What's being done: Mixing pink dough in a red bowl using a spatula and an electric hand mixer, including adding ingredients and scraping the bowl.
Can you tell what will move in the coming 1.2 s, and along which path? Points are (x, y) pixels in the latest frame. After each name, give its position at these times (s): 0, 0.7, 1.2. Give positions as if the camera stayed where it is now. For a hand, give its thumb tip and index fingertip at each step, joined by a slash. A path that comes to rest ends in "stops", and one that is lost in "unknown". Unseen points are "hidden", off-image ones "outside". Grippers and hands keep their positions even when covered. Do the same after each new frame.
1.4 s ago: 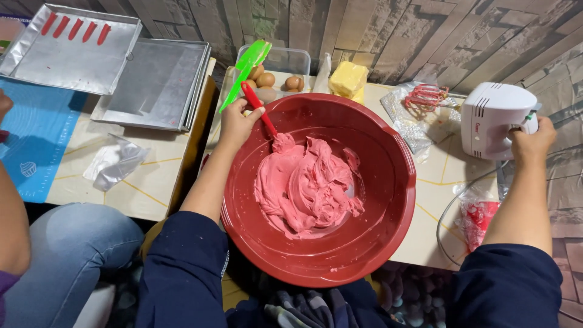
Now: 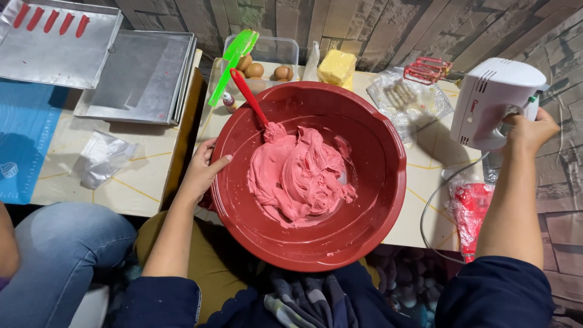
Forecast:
white electric hand mixer: (496, 102) (525, 152) (470, 186)
left hand: (229, 156)/(221, 139) (222, 166)/(217, 151) (215, 173)/(216, 159)
right hand: (503, 116)/(517, 108) (539, 172)/(566, 162) (483, 201)/(501, 186)

